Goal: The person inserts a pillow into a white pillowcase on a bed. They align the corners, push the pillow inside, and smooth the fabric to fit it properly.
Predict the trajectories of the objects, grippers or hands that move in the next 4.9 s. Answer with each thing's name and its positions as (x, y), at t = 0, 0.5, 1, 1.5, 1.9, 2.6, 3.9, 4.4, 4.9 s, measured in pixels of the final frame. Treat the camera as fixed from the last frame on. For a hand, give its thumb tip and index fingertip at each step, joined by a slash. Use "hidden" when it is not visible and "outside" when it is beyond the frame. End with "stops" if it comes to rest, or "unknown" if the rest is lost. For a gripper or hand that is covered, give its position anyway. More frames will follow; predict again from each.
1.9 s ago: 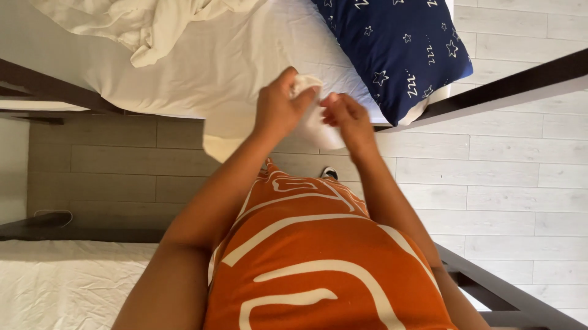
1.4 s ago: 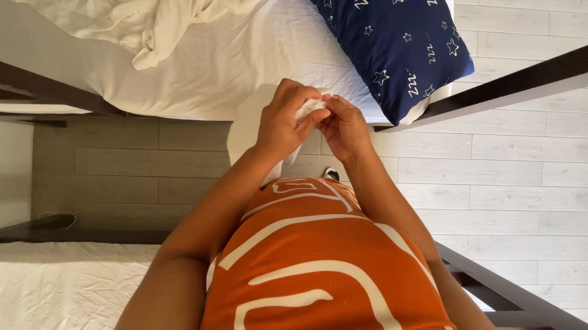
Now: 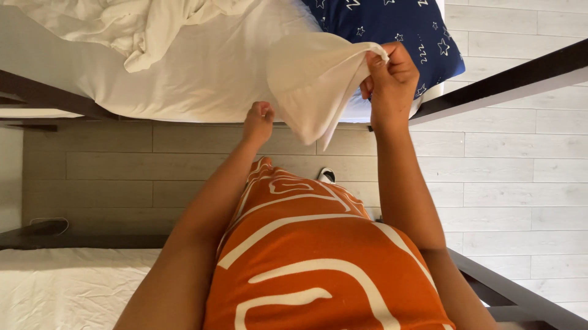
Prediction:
white pillowcase: (312, 84) (335, 107) (332, 106) (325, 123) (304, 131) (301, 123) (299, 139) (317, 136) (299, 146)
left hand: (270, 110)/(268, 107) (261, 100)/(278, 99) (242, 82)/(243, 52) (228, 78)/(231, 78) (288, 85)/(293, 81) (277, 74)/(271, 67) (291, 100)/(297, 94) (272, 118)/(254, 112) (272, 100)/(259, 105)
right hand: (374, 49)/(372, 59) (438, 61)/(429, 69) (459, 99)/(450, 102) (462, 109)/(453, 117) (328, 105)/(326, 94) (340, 102)/(340, 98) (317, 92)/(326, 88) (412, 85)/(406, 102) (364, 127)/(378, 123)

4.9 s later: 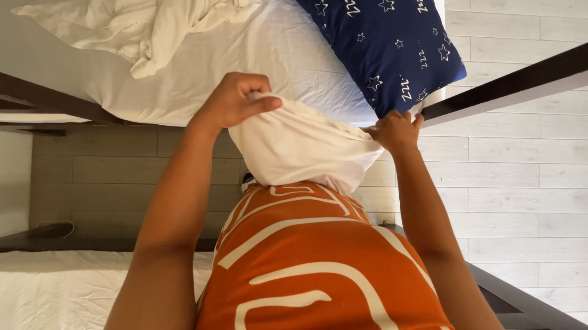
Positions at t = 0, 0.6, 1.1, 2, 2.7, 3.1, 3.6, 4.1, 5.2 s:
white pillowcase: (303, 148) (307, 112) (313, 111) (317, 119) (307, 120) (293, 113) (301, 152) (311, 150) (299, 136)
left hand: (278, 102)/(265, 106) (234, 100)/(229, 84) (248, 77)/(244, 76) (243, 96)/(241, 93) (235, 95)/(241, 82) (204, 83)/(218, 71) (322, 121)/(325, 121) (325, 122)/(331, 128) (331, 119)/(330, 124)
right hand: (367, 131)/(382, 127) (419, 79)/(412, 58) (421, 107)/(416, 83) (410, 115)/(411, 97) (412, 115)/(411, 104) (379, 122)/(388, 116) (337, 129)/(342, 102) (343, 119)/(340, 114) (342, 108)/(341, 114)

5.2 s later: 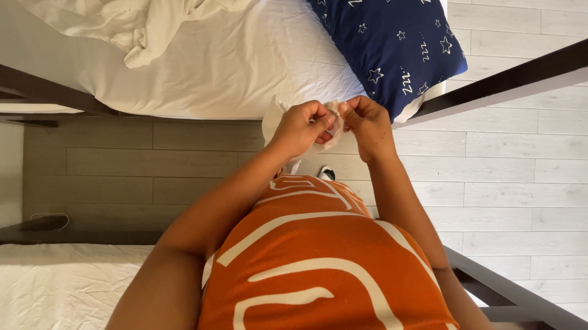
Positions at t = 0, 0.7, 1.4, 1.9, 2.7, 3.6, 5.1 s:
white pillowcase: (299, 133) (336, 127) (355, 119) (341, 115) (308, 143) (315, 148) (284, 100)
left hand: (331, 116)/(330, 121) (315, 120)/(311, 123) (258, 112)/(254, 112) (247, 93)/(239, 94) (305, 121)/(311, 113) (314, 123)/(312, 117) (202, 17)/(202, 3)
right hand: (343, 105)/(342, 110) (422, 76)/(413, 82) (480, 91)/(466, 95) (479, 91)/(468, 94) (328, 109)/(323, 113) (325, 118)/(325, 121) (387, 109)/(409, 99)

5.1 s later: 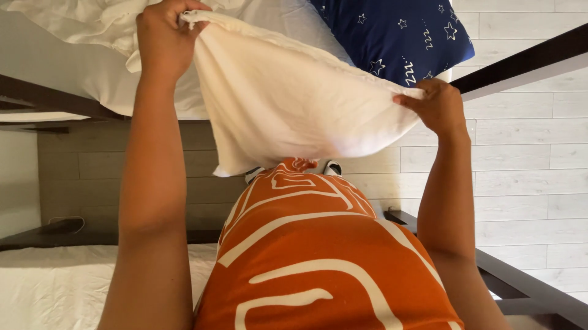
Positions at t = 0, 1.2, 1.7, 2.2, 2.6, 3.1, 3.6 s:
white pillowcase: (289, 101) (372, 10) (419, 1) (382, 30) (362, 24) (315, 48) (329, 45)
navy star-patterned pillow: (395, 39) (395, 39) (395, 39) (395, 39) (391, 19) (370, 5) outside
right hand: (393, 104)/(415, 91) (491, 21)/(492, 23) outside/(565, 5) (483, 64)/(489, 74) (467, 46)/(468, 56) (375, 48)/(358, 65) (345, 29)/(349, 9)

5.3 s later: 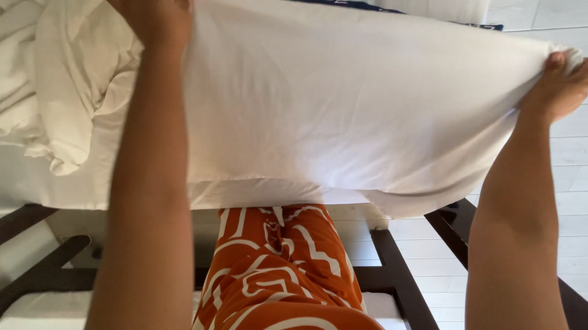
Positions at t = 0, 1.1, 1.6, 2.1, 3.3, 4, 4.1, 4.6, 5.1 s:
white pillowcase: (345, 110) (325, 109) (335, 112) (340, 95) (335, 107) (301, 136) (286, 145) (262, 152) (265, 144)
left hand: (200, 10)/outside (222, 43)/(197, 26) (207, 30)/(183, 19) outside (184, 135)/(172, 131) (149, 174)/(141, 165) (143, 187)/(137, 169) (301, 142)/(288, 121) (195, 158)/(179, 140)
right hand: (557, 57)/(567, 59) (431, 102)/(463, 93) (511, 101)/(510, 89) unknown

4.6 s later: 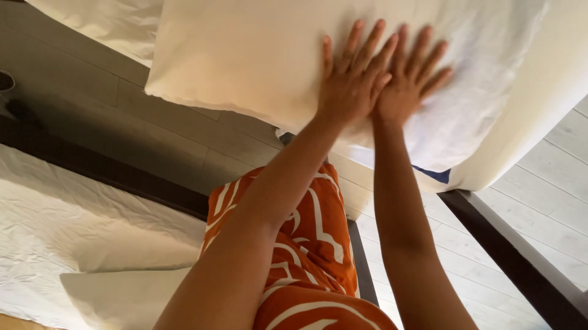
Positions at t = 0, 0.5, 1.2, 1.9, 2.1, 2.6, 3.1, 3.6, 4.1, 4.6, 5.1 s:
white pillowcase: (322, 64) (326, 59) (340, 33) (327, 26) (330, 27) (321, 42) (337, 45) (318, 53) (334, 71) (329, 68) (329, 76)
left hand: (380, 71)/(385, 36) (242, 27)/outside outside outside (401, 93)/(421, 63) (507, 43)/(530, 18) (380, 3)/outside (427, 84)/(441, 46) (277, 29)/outside (269, 26)/outside (271, 28)/outside
right hand: (388, 56)/(408, 26) (430, 99)/(466, 93) (436, 103)/(472, 93) (449, 101)/(477, 98) (443, 125)/(460, 123) (444, 124)/(464, 121) (448, 122)/(469, 116) (451, 119)/(469, 116) (464, 116)/(482, 114) (293, 108)/(310, 81) (423, 148)/(448, 145)

